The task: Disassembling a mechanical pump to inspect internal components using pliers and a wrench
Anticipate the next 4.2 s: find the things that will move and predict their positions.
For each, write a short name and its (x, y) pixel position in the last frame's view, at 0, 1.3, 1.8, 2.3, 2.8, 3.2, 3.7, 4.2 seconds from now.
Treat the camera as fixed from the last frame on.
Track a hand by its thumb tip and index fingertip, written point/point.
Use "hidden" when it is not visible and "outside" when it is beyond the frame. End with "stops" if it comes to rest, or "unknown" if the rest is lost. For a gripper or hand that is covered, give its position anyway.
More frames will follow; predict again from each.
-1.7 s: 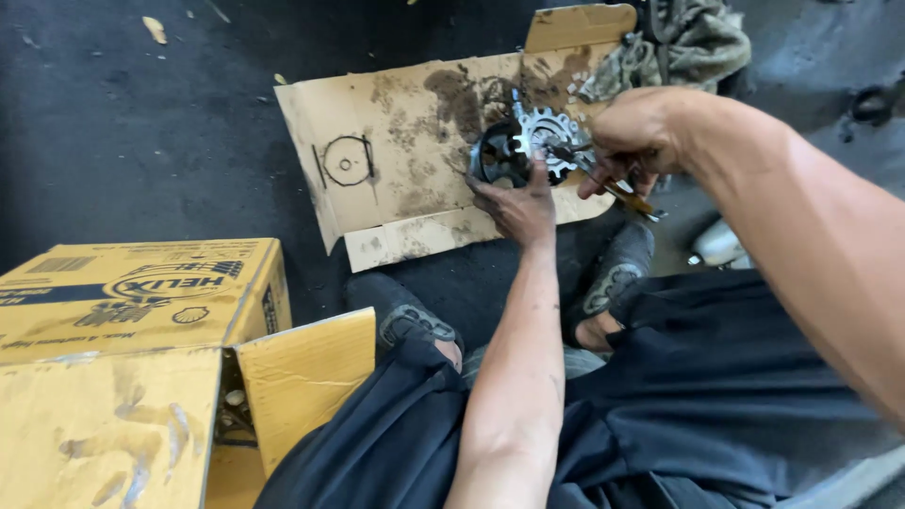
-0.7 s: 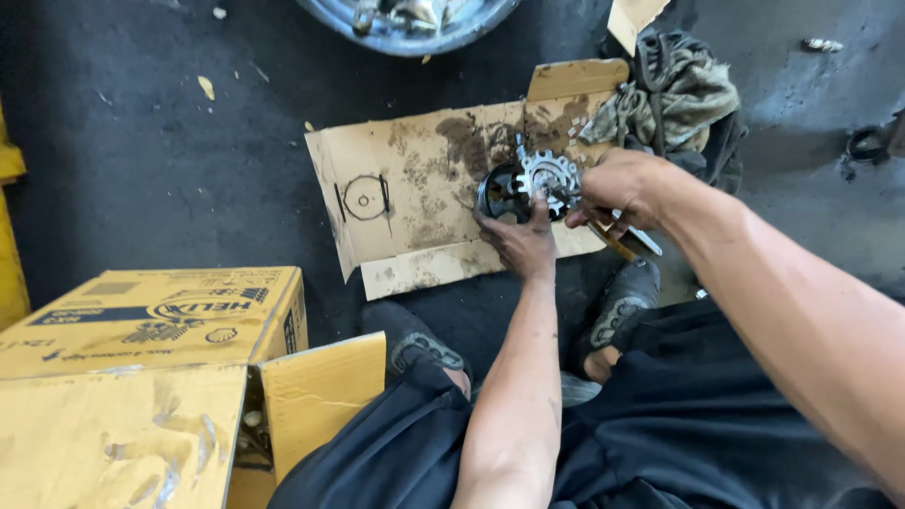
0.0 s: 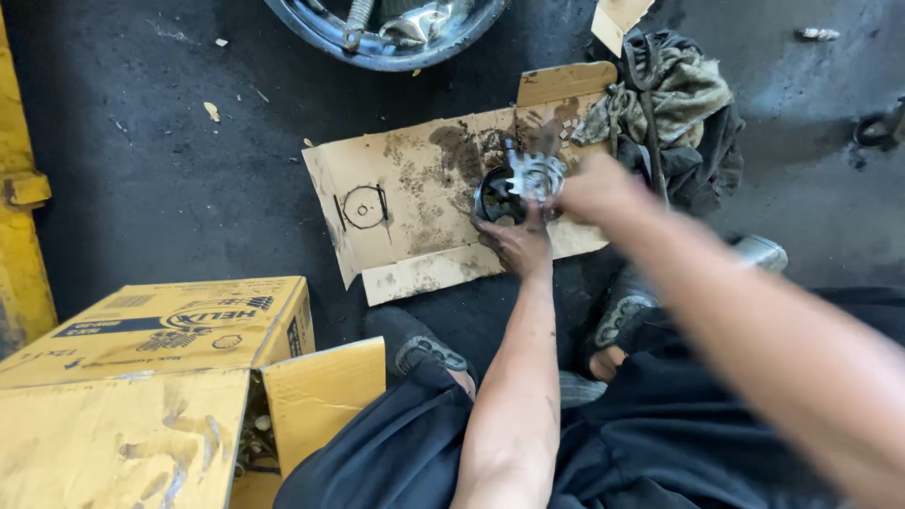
metal pump with black pulley: (518, 189) (515, 177) (517, 179) (518, 175) (517, 177) (512, 176) (497, 165) (494, 170)
pliers with worn orange handles: hidden (666, 185) (624, 167) (589, 158) (574, 158) hidden hidden hidden
left hand: (538, 196)/(474, 212) (517, 153)/(463, 196) (520, 153)/(464, 198) (517, 154)/(464, 198) (509, 156)/(452, 202) (509, 155)/(457, 205) (509, 161)/(469, 200) (508, 160)/(470, 202)
right hand: (549, 205)/(559, 196) (668, 203)/(655, 216) (616, 169)/(614, 164) (592, 150)/(595, 162) (592, 149)/(605, 159) (580, 144)/(594, 155) (543, 156)/(563, 158) (535, 140)/(545, 150)

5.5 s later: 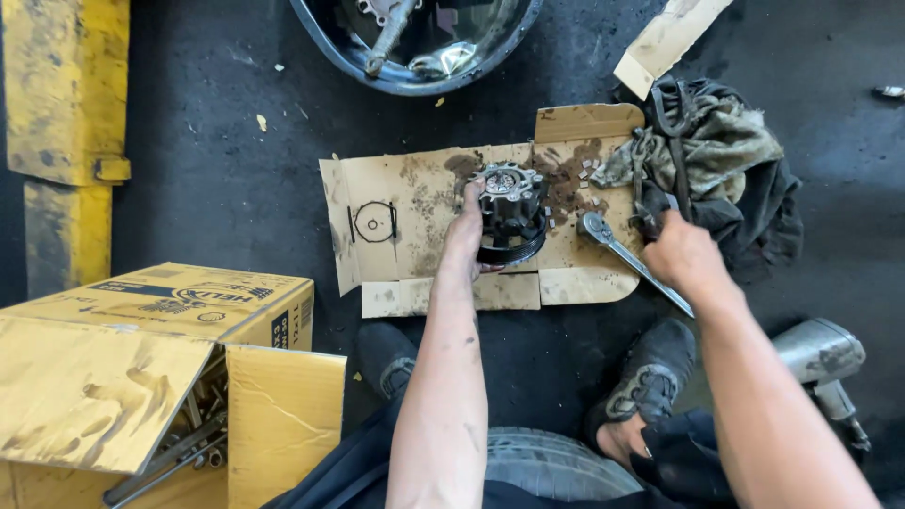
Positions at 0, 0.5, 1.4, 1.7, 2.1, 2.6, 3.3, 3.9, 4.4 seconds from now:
metal pump with black pulley: (511, 212) (508, 211) (534, 208) (594, 209) (596, 239) (616, 278) (640, 298) (641, 300) (619, 290)
pliers with worn orange handles: (655, 219) (659, 228) (697, 252) stops
left hand: (481, 180)/(491, 214) (486, 174)/(488, 205) (503, 186)/(503, 201) (545, 185)/(562, 181) (540, 216)/(545, 180) (538, 295)/(575, 184) (590, 377)/(565, 177) (603, 377)/(566, 182) (583, 345)/(552, 176)
right hand: (660, 242)/(666, 235) (665, 244)/(654, 233) (547, 176)/(569, 175) (618, 213)/(650, 181) (692, 252)/(682, 208) (657, 345)/(725, 230) (686, 412)/(749, 222) (791, 378)/(726, 202) (674, 372)/(692, 211)

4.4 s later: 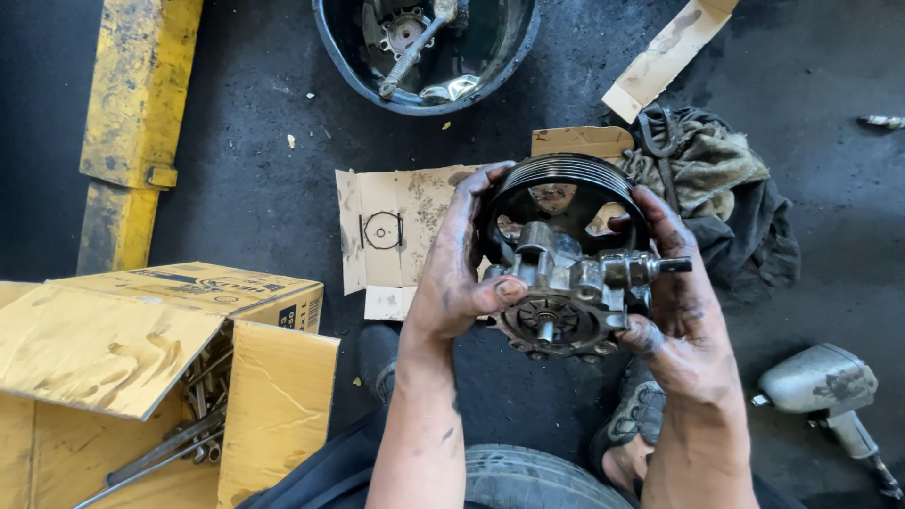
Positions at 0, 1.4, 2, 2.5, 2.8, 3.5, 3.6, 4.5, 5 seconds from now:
metal pump with black pulley: (566, 259) (553, 254) (548, 249) (547, 246) (552, 244) (574, 245) (581, 247) (634, 271) (607, 275)
left hand: (522, 291)/(512, 167) (523, 232)/(504, 185) (513, 218)/(500, 186) (509, 235)/(507, 174) (513, 267)/(508, 170) (573, 311)/(528, 176) (592, 316)/(544, 176) (589, 258)/(604, 241) (540, 261)/(572, 246)
right hand: (614, 330)/(637, 199) (607, 278)/(600, 200) (603, 266)/(594, 199) (594, 285)/(605, 199) (600, 310)/(611, 202) (631, 276)/(615, 190) (643, 276)/(629, 196) (720, 228)/(657, 135) (670, 226)/(614, 136)

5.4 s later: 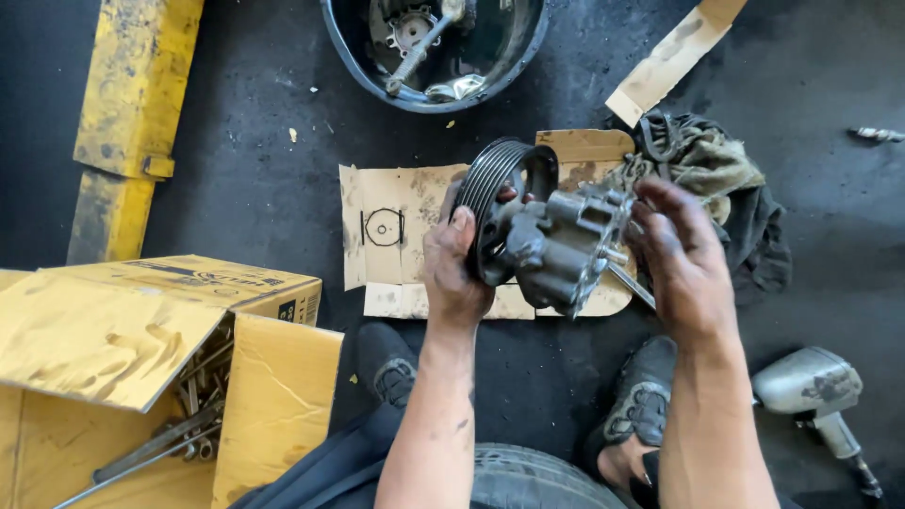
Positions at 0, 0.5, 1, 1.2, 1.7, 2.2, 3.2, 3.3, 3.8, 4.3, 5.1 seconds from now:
metal pump with black pulley: (544, 229) (545, 230) (546, 237) (550, 235) (551, 229) (546, 241) (547, 228) (547, 229) (554, 230) (565, 224) (547, 259)
left hand: (463, 219)/(482, 202) (476, 222)/(500, 246) (489, 225)/(515, 220) (498, 221)/(512, 212) (508, 224)/(520, 216) (514, 220)/(521, 210) (521, 212)/(520, 200) (523, 211)/(520, 200) (533, 209)/(529, 201) (541, 207)/(539, 195) (489, 204)/(531, 182)
right hand: (645, 229)/(644, 185) (661, 217)/(644, 242) (588, 262)/(622, 185) (630, 211)/(607, 203) (602, 206)/(574, 243) (595, 222)/(583, 220) (573, 252)/(579, 195) (568, 262)/(581, 193) (544, 266)/(580, 199) (545, 266)/(592, 188) (558, 294)/(579, 198)

